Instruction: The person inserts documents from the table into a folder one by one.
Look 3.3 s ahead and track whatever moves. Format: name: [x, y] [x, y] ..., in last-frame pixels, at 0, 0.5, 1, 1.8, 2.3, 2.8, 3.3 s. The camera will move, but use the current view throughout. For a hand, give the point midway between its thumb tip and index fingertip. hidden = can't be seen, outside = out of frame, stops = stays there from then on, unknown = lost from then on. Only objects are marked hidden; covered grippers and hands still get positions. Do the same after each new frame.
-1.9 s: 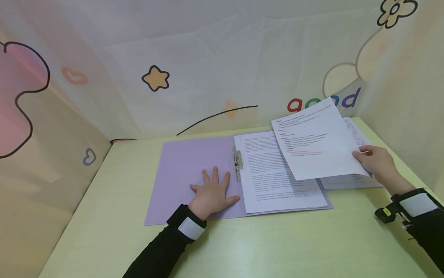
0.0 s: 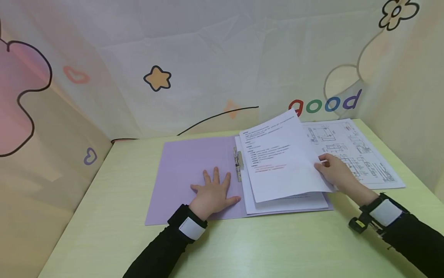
sheet with black and red text: [279, 158] [275, 163] [276, 168] stops
right hand: [312, 161] [308, 162] [305, 166] [320, 161] [351, 157] [373, 160] [373, 162]

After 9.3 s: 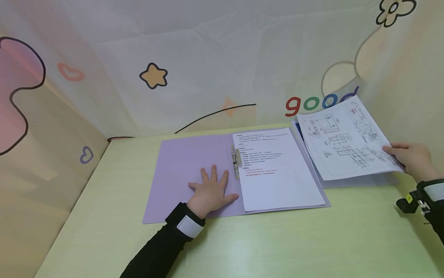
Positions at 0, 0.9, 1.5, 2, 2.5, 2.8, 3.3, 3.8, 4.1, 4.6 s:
technical drawing sheet: [347, 141] [339, 140] [331, 141] [324, 142] [318, 145] [314, 145] [308, 146] [301, 148] [297, 148] [290, 150]
right hand: [379, 147] [372, 147] [365, 146] [358, 146] [351, 147] [347, 148] [341, 149] [333, 149] [328, 149] [322, 149]

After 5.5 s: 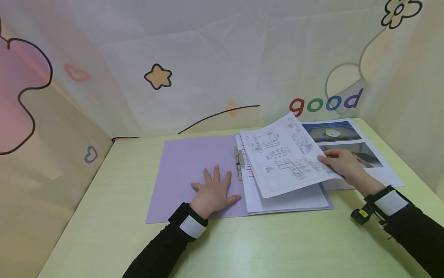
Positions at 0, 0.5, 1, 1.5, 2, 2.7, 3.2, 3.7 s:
technical drawing sheet: [284, 155] [280, 159] [279, 166] stops
right hand: [315, 154] [311, 157] [307, 162] [307, 163] [307, 167] [316, 162] [354, 153] [380, 159]

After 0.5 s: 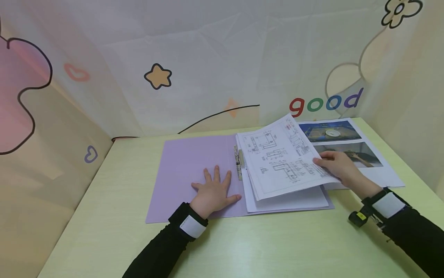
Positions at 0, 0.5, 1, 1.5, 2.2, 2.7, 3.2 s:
technical drawing sheet: [280, 158] [279, 166] stops
right hand: [311, 157] [307, 161] [307, 163] [307, 167] [316, 162] [354, 152] [380, 158]

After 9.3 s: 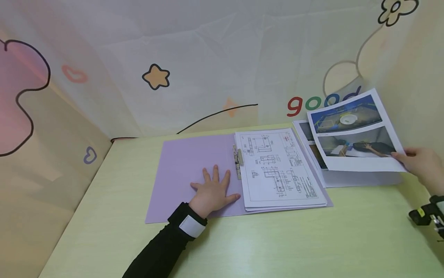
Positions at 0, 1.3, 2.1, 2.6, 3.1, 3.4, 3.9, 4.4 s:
sheet with two color photos: [354, 134] [330, 138] [313, 141] [306, 142] [300, 143] [294, 145] [287, 148] [282, 152]
right hand: [389, 153] [364, 154] [345, 154] [337, 154] [330, 154] [325, 155] [320, 156] [315, 158]

